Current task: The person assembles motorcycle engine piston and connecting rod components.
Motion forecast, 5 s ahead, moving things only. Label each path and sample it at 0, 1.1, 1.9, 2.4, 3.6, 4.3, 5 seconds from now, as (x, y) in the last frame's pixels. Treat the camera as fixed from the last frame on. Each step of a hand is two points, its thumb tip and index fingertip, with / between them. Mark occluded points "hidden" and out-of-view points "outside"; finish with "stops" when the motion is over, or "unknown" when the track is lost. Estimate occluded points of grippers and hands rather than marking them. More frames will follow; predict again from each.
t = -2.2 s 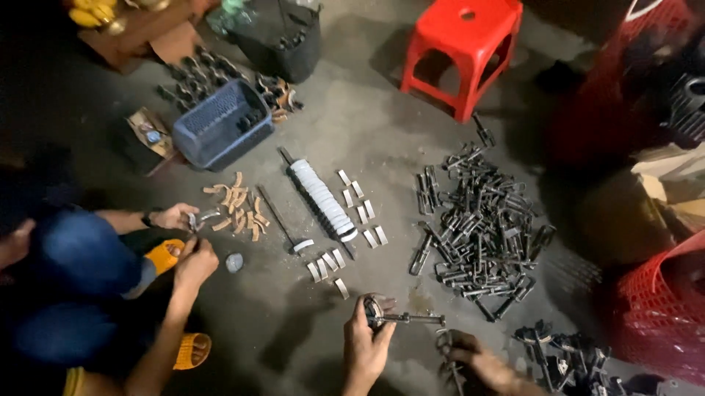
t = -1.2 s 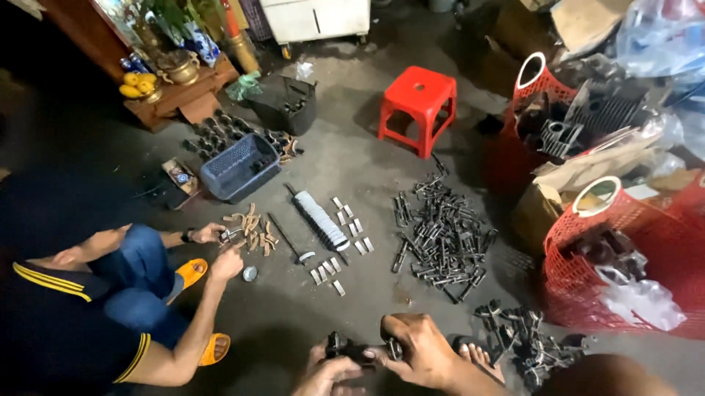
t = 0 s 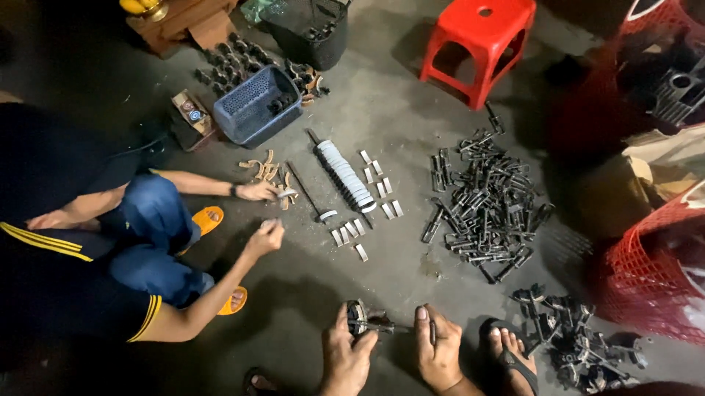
screw clamp with lined clutch shoe: (369, 321) (374, 309) (368, 306) (371, 313) (530, 295) (529, 309) (529, 309)
metal clamp-shaped tightening tool: (432, 330) (430, 326) (416, 324) (412, 345) hidden hidden (430, 334)
left hand: (372, 333)/(361, 310) (372, 319)/(362, 271) (367, 319)/(350, 252) (368, 325)/(361, 255) (317, 312)/(309, 302) (250, 240)/(252, 234) (385, 298)/(381, 301)
right hand: (422, 312)/(420, 317) (419, 313)/(424, 318) (404, 323)/(406, 322) (407, 329)/(402, 342) (487, 341)/(487, 321) (441, 330)/(447, 324) (414, 287)/(410, 286)

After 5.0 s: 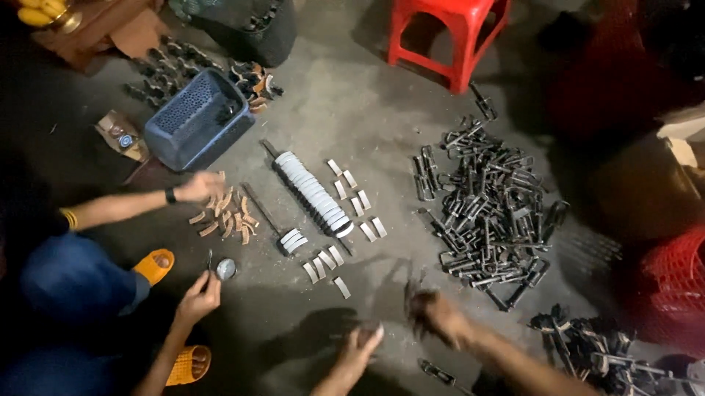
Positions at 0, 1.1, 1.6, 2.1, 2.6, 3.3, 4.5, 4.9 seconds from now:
dark metal screw clamp: (412, 299) (327, 340) (330, 321) (355, 306) (350, 313) (374, 308) (433, 244) hidden
dark metal screw clamp: hidden hidden hidden hidden hidden (449, 249) (449, 249) (428, 266)
clutch shoe with gray adhesive: (344, 230) (332, 220) (360, 259) (382, 304) (375, 308) (424, 318) (459, 309) (453, 302)
left hand: (381, 334)/(377, 332) (340, 343)/(343, 342) (321, 326)/(326, 327) (345, 306)/(349, 300) (336, 313)/(339, 313) (374, 304)/(368, 304) (446, 245)/(428, 237) (436, 259)/(421, 253)
right hand: (414, 313)/(410, 312) (346, 247)/(339, 238) (368, 259)/(371, 253) (404, 297)/(400, 303) (397, 306)/(391, 308) (430, 335)/(433, 332) (472, 324)/(473, 327) (467, 319)/(468, 321)

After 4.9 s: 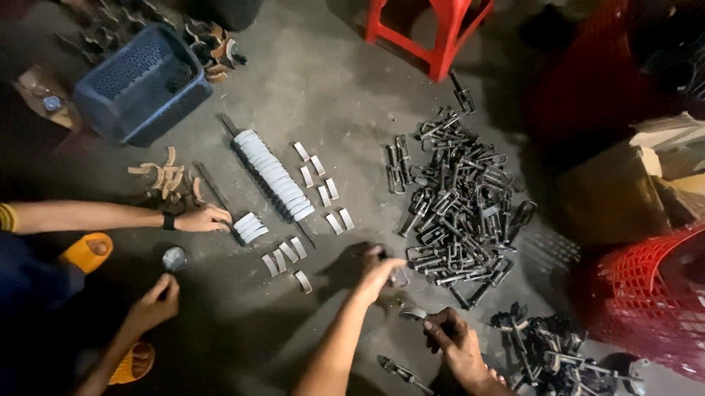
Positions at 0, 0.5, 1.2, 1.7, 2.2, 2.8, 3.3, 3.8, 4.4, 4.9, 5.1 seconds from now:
dark metal screw clamp: (393, 270) (337, 303) (328, 310) (329, 313) (329, 312) (333, 313) (339, 306) (333, 305) (334, 300) stops
clutch shoe with gray adhesive: (414, 314) (364, 304) (352, 311) (347, 314) (349, 313) (351, 317) (354, 311) (350, 308) (352, 303) stops
curved friction lining: (303, 282) (303, 282) (303, 282) (307, 287) (334, 277) (357, 319) (356, 308) (353, 305) (354, 300) stops
left hand: (402, 262)/(388, 255) (336, 297)/(333, 298) (336, 312)/(337, 307) (334, 320)/(333, 312) (332, 318)/(333, 313) (335, 317)/(335, 310) (338, 317)/(337, 318) (336, 310)/(336, 303) (335, 308)/(333, 305) (335, 307)/(336, 299) (335, 307)/(336, 307)
right hand: (428, 326)/(429, 328) (382, 314)/(380, 311) (374, 321)/(371, 296) (324, 284)/(301, 277) (350, 280)/(345, 280) (367, 313)/(372, 321) (369, 301)/(365, 311) (479, 229)/(485, 211) (470, 264)/(474, 243) (498, 231)/(503, 211) (503, 230)/(507, 225)

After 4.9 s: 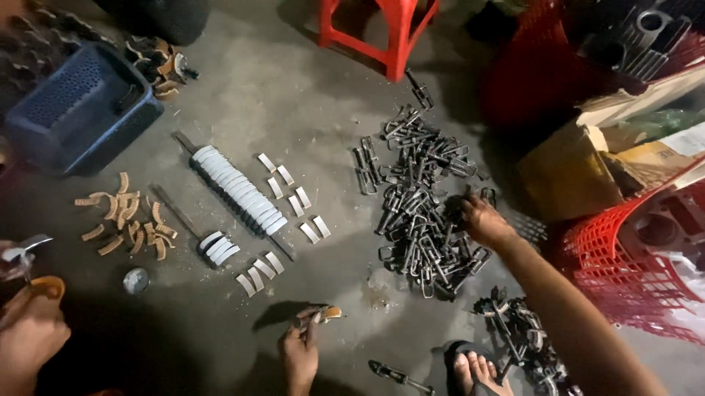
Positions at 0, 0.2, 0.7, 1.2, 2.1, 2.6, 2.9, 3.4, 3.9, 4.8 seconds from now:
dark metal screw clamp: (312, 317) (313, 311) (311, 316) (312, 315) (318, 316) (324, 316) (325, 318) (347, 324) (370, 342) (391, 362)
clutch shoe with gray adhesive: (329, 316) (332, 312) (329, 317) (324, 317) (322, 318) (319, 316) (318, 320) (336, 323) (360, 335) (373, 347)
curved friction lining: (332, 311) (332, 308) (328, 314) hidden hidden hidden hidden hidden hidden (389, 343)
small curved metal backing plate: (468, 200) (474, 207) (343, 303) (329, 310) (327, 313) hidden hidden hidden hidden (387, 341)
left hand: (314, 321)/(314, 313) (315, 321)/(315, 320) (313, 317)/(311, 319) (317, 316)/(311, 314) (317, 319)/(311, 309) (308, 322)/(302, 299) (339, 315)/(286, 296) (346, 322)/(330, 307) (365, 351)/(355, 306) (379, 368)/(374, 313)
right hand: (465, 221)/(466, 201) (469, 220)/(472, 214) (364, 313)/(345, 297) (353, 313)/(330, 297) (347, 325)/(334, 303) (332, 323)/(326, 301) (326, 323)/(320, 312) (368, 333)/(372, 319) (378, 341)/(379, 329) (391, 347)/(391, 345)

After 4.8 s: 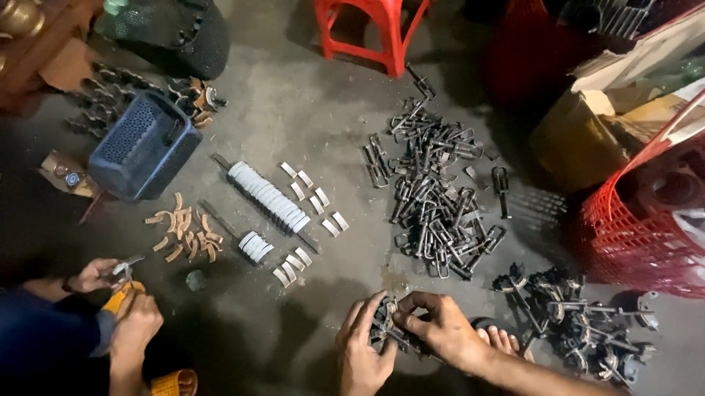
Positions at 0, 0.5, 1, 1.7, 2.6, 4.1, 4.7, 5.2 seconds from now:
dark metal screw clamp: (400, 333) (396, 327) (392, 322) (393, 323) (396, 319) (403, 341) (402, 341) (410, 322)
curved friction lining: (391, 314) (388, 310) (379, 308) (378, 311) (382, 314) (397, 328) (395, 328) (402, 326)
small curved metal backing plate: (394, 315) (391, 311) (382, 310) (381, 312) (385, 313) (400, 331) (397, 331) (405, 328)
left hand: (389, 339)/(380, 290) (386, 335)/(379, 292) (380, 329)/(370, 289) (382, 329)/(367, 289) (386, 327)/(371, 289) (389, 346)/(394, 305) (389, 344)/(389, 303) (402, 338)/(389, 296)
right hand: (399, 320)/(401, 319) (399, 323)/(400, 314) (412, 345)/(420, 333) (417, 339)/(424, 330) (423, 326)/(427, 337) outside/(434, 384) (423, 383)/(432, 358) (432, 363)/(431, 355)

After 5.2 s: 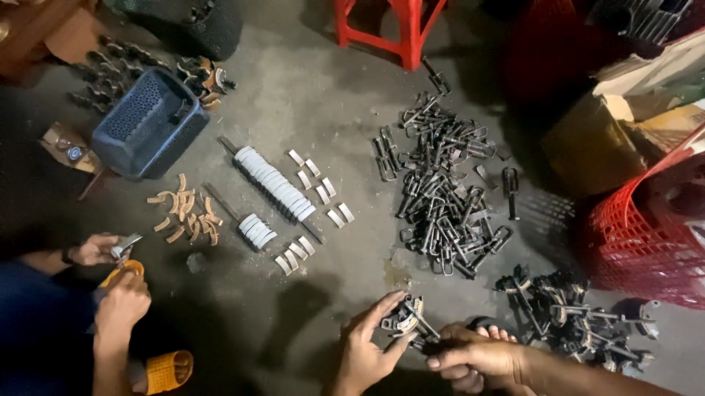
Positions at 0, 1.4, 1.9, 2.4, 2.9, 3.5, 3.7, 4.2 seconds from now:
dark metal screw clamp: (416, 318) (408, 337) (411, 351) (413, 339) (416, 345) (403, 332) (396, 322) (384, 308)
clutch shoe with gray adhesive: (402, 318) (392, 339) (401, 345) (404, 329) (406, 331) (386, 322) (375, 315) (358, 309)
curved friction lining: (410, 321) (400, 340) hidden hidden hidden (393, 320) (381, 314) (364, 308)
small curved metal backing plate: (413, 323) (403, 340) hidden hidden hidden (396, 321) (385, 315) (367, 308)
left hand: (409, 333)/(399, 291) (404, 321)/(395, 285) (397, 344)/(408, 303) (406, 338)/(403, 300) (409, 344)/(414, 314) (396, 339)/(391, 300) (388, 327)/(383, 302) (373, 319)/(359, 294)
right hand: (435, 360)/(434, 351) (437, 361)/(433, 351) (434, 369)/(436, 379) unknown

